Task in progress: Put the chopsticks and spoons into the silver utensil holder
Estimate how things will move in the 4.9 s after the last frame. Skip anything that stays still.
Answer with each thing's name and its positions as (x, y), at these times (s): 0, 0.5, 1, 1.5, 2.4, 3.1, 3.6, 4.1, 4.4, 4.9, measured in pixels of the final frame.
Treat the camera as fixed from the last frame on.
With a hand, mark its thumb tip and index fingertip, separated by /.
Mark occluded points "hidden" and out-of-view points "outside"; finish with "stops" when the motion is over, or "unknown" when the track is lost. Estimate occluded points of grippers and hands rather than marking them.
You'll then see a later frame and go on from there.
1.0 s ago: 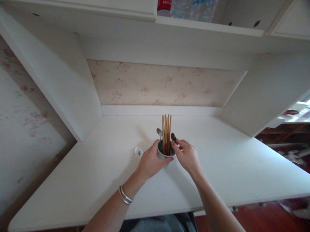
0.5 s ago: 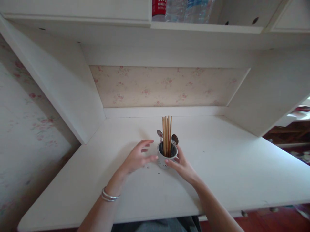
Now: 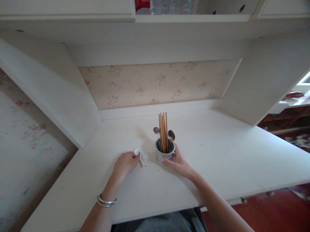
white ceramic spoon: (139, 156) (143, 155) (141, 150) (160, 133) (165, 143) (161, 147) stops
left hand: (139, 154)/(136, 161) (142, 154)/(141, 156) (140, 146)/(140, 152) (157, 130)/(156, 133) (162, 142)/(161, 144) (167, 157)/(156, 137) (171, 161)/(164, 143) stops

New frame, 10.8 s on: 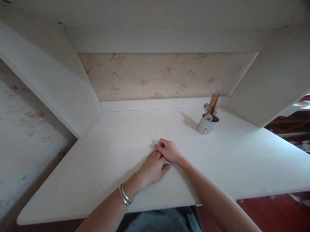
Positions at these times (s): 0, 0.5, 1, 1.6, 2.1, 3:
left hand: (170, 166)/(170, 158) (170, 167)/(170, 157) (170, 166)/(170, 159) (170, 167)/(170, 158) (170, 167)/(171, 158) (171, 160)/(170, 150)
right hand: (157, 146)/(160, 150) (157, 146)/(160, 150) (157, 146)/(160, 150) (157, 146)/(160, 149) (157, 146)/(160, 150) (199, 124)/(214, 119)

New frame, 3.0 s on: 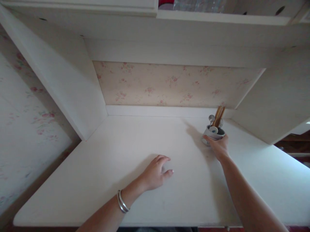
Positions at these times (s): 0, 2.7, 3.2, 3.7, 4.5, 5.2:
silver utensil holder: (213, 137) (157, 164) (156, 161) (142, 126) (132, 118) (132, 118)
bunch of wooden chopsticks: (218, 118) hidden (118, 127) stops
metal spoon: (212, 119) hidden hidden (115, 120) stops
right hand: (203, 135)/(219, 131) (162, 153)/(151, 161) (160, 159)/(152, 153) (138, 131)/(145, 122) (138, 148)/(138, 143) (151, 160)/(148, 163)

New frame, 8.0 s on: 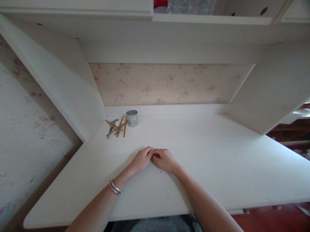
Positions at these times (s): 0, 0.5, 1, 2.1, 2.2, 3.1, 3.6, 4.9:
silver utensil holder: (132, 118) (132, 118) (132, 118) (132, 118) (132, 118) (140, 124) (146, 129) (158, 146)
bunch of wooden chopsticks: (119, 128) (119, 128) (119, 128) (120, 126) (119, 129) (119, 150) (119, 151) (121, 150)
metal spoon: (115, 121) (115, 121) (115, 121) (117, 120) (116, 123) (114, 139) (115, 139) (117, 139)
left hand: (153, 150)/(156, 153) (153, 150)/(156, 153) (153, 150)/(156, 153) (126, 126)/(124, 123) (125, 131)/(124, 127) (123, 151)/(125, 145) (122, 152)/(128, 144) (126, 151)/(126, 146)

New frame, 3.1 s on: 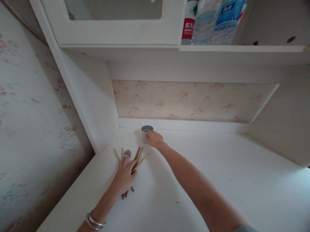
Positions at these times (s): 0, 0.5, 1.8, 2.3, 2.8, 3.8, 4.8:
silver utensil holder: (154, 140) (161, 147) (174, 169) stops

